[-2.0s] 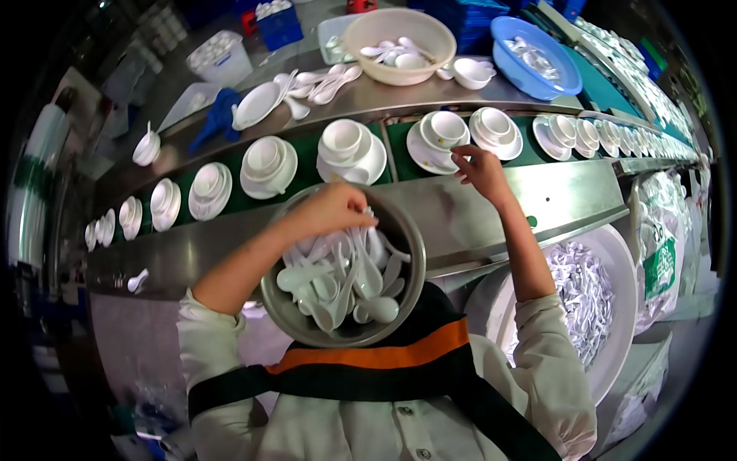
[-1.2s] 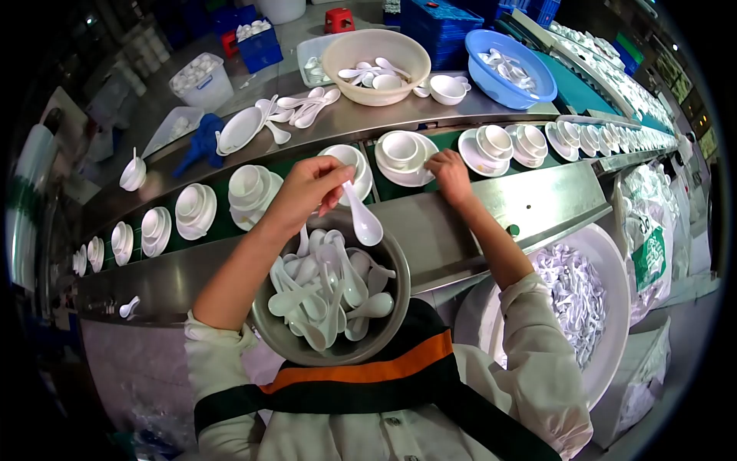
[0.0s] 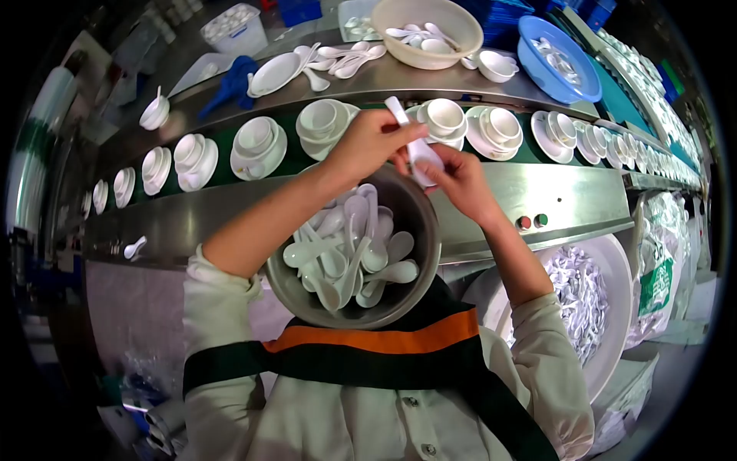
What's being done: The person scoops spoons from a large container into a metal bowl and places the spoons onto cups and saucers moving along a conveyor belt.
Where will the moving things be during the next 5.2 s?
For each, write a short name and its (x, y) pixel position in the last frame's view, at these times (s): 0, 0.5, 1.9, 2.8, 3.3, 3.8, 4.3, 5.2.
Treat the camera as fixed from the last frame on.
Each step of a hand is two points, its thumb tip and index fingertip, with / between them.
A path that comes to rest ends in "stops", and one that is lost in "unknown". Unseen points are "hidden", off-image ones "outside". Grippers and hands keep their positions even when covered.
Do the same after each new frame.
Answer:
white ceramic spoon: (417, 148) (458, 145) hidden hidden hidden hidden hidden hidden
white ceramic spoon: hidden hidden (455, 148) (399, 141) hidden hidden hidden hidden
white ceramic spoon: hidden hidden (382, 170) (305, 134) (352, 151) (369, 135) hidden hidden
white ceramic spoon: hidden hidden hidden (477, 146) (431, 147) (548, 27) hidden hidden
white ceramic spoon: hidden hidden hidden (374, 192) (374, 192) (374, 192) (375, 197) (347, 154)
white ceramic spoon: hidden hidden hidden hidden hidden hidden (430, 207) (417, 145)
left hand: (425, 131)/(422, 141) (351, 202)/(354, 194) (386, 131)/(374, 148) (287, 102)/(308, 122) (352, 132)/(364, 153) (376, 113)/(363, 133) (383, 174)/(379, 165) (346, 164)/(347, 154)
right hand: (422, 165)/(415, 158) (454, 144)/(465, 144) (459, 147)/(457, 153) (484, 147)/(479, 149) (423, 148)/(435, 150) (540, 67)/(525, 64) (451, 191)/(440, 182) (405, 209)/(396, 202)

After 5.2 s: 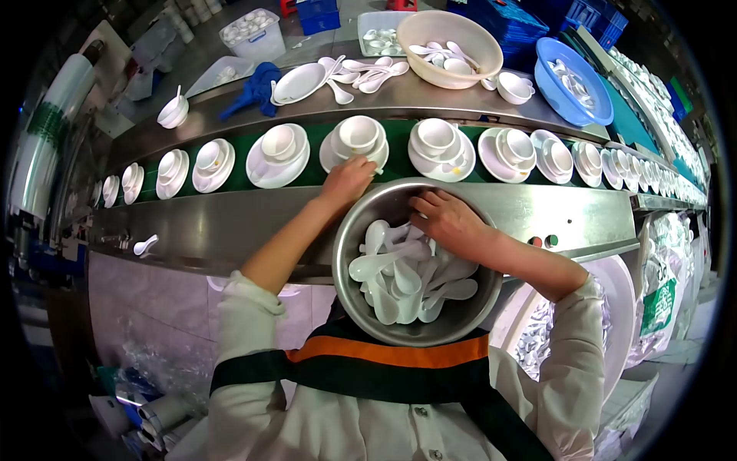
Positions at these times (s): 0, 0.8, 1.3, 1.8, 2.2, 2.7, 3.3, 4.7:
white ceramic spoon: (371, 168) (374, 148) (374, 148) hidden hidden hidden hidden hidden
white ceramic spoon: hidden (411, 220) (407, 121) (425, 126) (406, 133) (406, 133) hidden hidden
white ceramic spoon: hidden hidden (439, 286) (517, 175) (468, 167) (442, 162) hidden hidden
white ceramic spoon: hidden hidden hidden hidden hidden (451, 237) (437, 160) hidden
left hand: (371, 178)/(372, 169) (408, 238)/(399, 232) (407, 108)/(409, 103) (423, 122)/(414, 127) (432, 214)/(429, 201) (430, 246)/(428, 240) (440, 155)/(436, 161) (510, 162)/(508, 164)
right hand: (429, 226)/(420, 219) (456, 182)/(461, 168) (455, 281)/(451, 271) (536, 162)/(534, 163) (485, 149)/(479, 135) (472, 236)/(461, 230) (518, 176)/(517, 166) (536, 167)/(524, 160)

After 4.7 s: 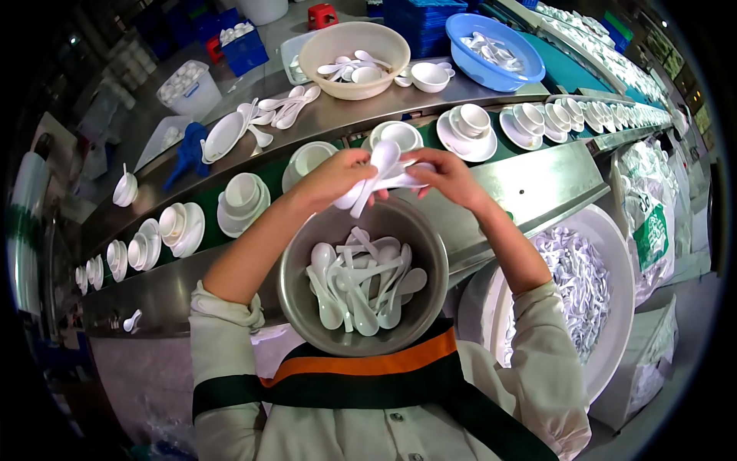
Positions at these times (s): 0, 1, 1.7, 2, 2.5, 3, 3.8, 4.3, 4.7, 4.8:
white ceramic spoon: (378, 171) (366, 163) (295, 180) (323, 161) (333, 153) hidden hidden hidden hidden hidden
white ceramic spoon: hidden hidden hidden (398, 285) (441, 158) (401, 162) hidden hidden hidden hidden
white ceramic spoon: hidden hidden hidden hidden hidden hidden (425, 245) (292, 231) (214, 221) (207, 226)
white ceramic spoon: hidden hidden hidden hidden hidden hidden hidden hidden (358, 38) (414, 17)
left hand: (376, 174)/(381, 174) (376, 162)/(381, 169) (302, 190)/(296, 203) (330, 168)/(332, 179) (338, 163)/(335, 152) (356, 252)/(371, 223) (418, 262)/(408, 253) (315, 258)/(297, 240) (214, 208)/(222, 222) (203, 203)/(218, 221)
right hand: (413, 167)/(400, 163) (408, 159)/(405, 152) (411, 171)/(411, 154) (408, 276)/(400, 259) (459, 151)/(459, 149) (425, 214)/(407, 196) (409, 161)/(411, 153) (285, 204)/(288, 199) (370, 63)/(371, 70) (405, 41)/(406, 51)

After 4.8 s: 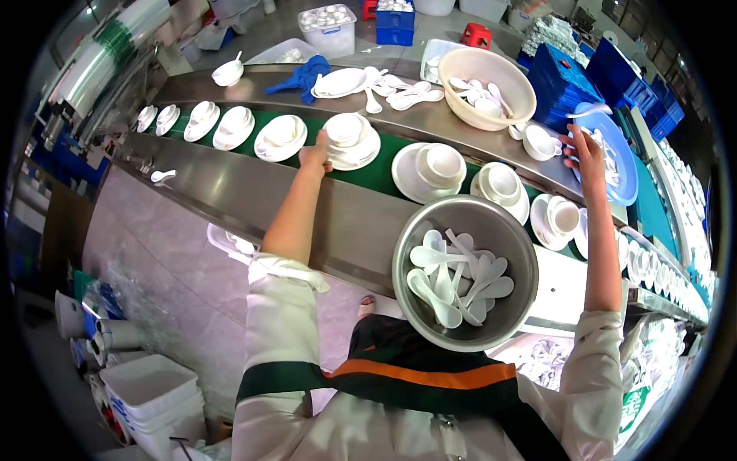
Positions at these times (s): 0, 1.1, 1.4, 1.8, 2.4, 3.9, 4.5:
white ceramic spoon: hidden hidden hidden (455, 246) (435, 166) hidden hidden
white ceramic spoon: hidden hidden hidden (480, 258) (527, 189) hidden hidden
white ceramic spoon: hidden hidden hidden hidden hidden (507, 267) (532, 206)
left hand: (323, 129)/(325, 153) (408, 183)/(407, 163) (465, 194)/(473, 164) (461, 260)/(477, 243) (421, 177)/(424, 169) (495, 279)/(487, 275) (546, 205)/(539, 217)
right hand: (576, 126)/(567, 131) (505, 210)/(508, 204) (505, 190)/(506, 184) (491, 297)/(489, 281) (522, 195)/(524, 195) (531, 222)/(544, 216) (573, 242)/(581, 232)

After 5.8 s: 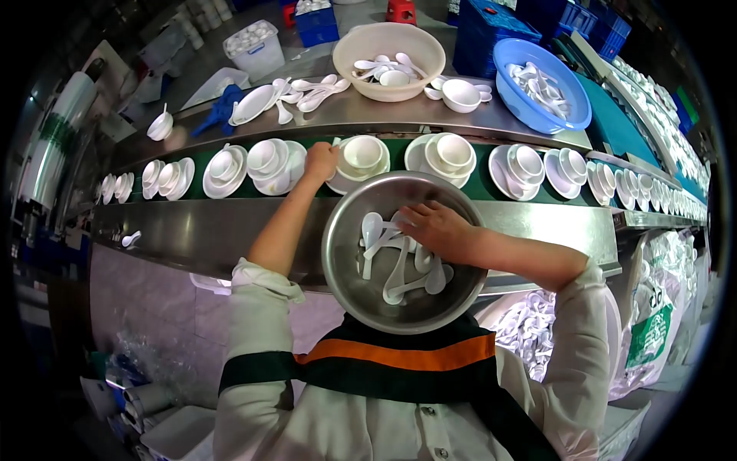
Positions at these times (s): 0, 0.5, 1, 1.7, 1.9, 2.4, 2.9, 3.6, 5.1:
white ceramic spoon: (334, 145) (282, 160) hidden hidden hidden hidden hidden hidden hidden
white ceramic spoon: (400, 222) (459, 183) (509, 155) hidden hidden hidden hidden hidden hidden
white ceramic spoon: hidden (411, 227) (411, 227) (437, 243) (450, 237) (530, 182) (516, 178) hidden hidden
white ceramic spoon: hidden (404, 242) (404, 242) (414, 254) (417, 258) (455, 189) (547, 180) (506, 184) hidden
white ceramic spoon: (370, 236) (370, 236) (370, 236) (370, 236) (370, 236) (370, 236) (370, 236) (372, 232) (507, 172)
white ceramic spoon: hidden (432, 268) (432, 268) (432, 268) (432, 268) (432, 268) (432, 268) (443, 236) hidden
left hand: (338, 147)/(332, 153) (289, 152)/(283, 164) (272, 142)/(263, 132) (427, 255)/(423, 250) (450, 249)/(444, 243) (482, 133)/(484, 154) (466, 163)/(451, 173) (417, 252)/(417, 239) (504, 110)/(518, 132)
right hand: (423, 231)/(407, 223) (478, 209)/(479, 196) (520, 170)/(520, 168) (488, 213)/(488, 191) (465, 248)/(458, 230) (528, 182)/(534, 182) (549, 188)/(551, 190) (528, 153)/(538, 147) (526, 176)/(511, 177)

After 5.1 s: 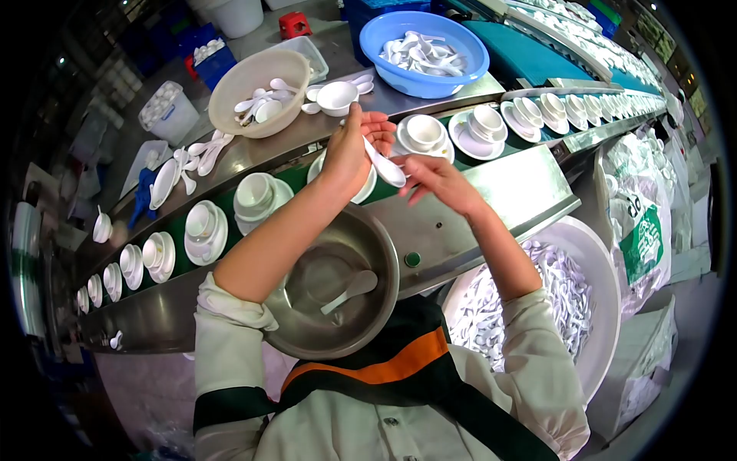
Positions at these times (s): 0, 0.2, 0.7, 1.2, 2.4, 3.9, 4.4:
round metal bowl: (322, 280) (322, 280) (322, 280) (322, 280) (511, 300) (516, 325) (255, 325)
white ceramic spoon: (386, 166) (407, 143) (352, 182) hidden hidden hidden hidden
white ceramic spoon: (354, 289) (354, 289) (352, 277) (441, 158) hidden hidden hidden
pile of white spoons: hidden hidden hidden hidden (545, 298) (525, 324) (252, 324)
left hand: (354, 103)/(384, 117) (364, 111)/(370, 118) (340, 291)/(333, 280) (268, 215)/(267, 195) (505, 307)/(498, 284) (476, 335)/(479, 331) (213, 359)/(219, 356)
right hand: (405, 163)/(393, 169) (428, 155)/(423, 156) (394, 215)/(389, 190) (437, 154)/(439, 157) (556, 306)/(567, 304) (616, 346)/(615, 343) (287, 247)/(283, 239)

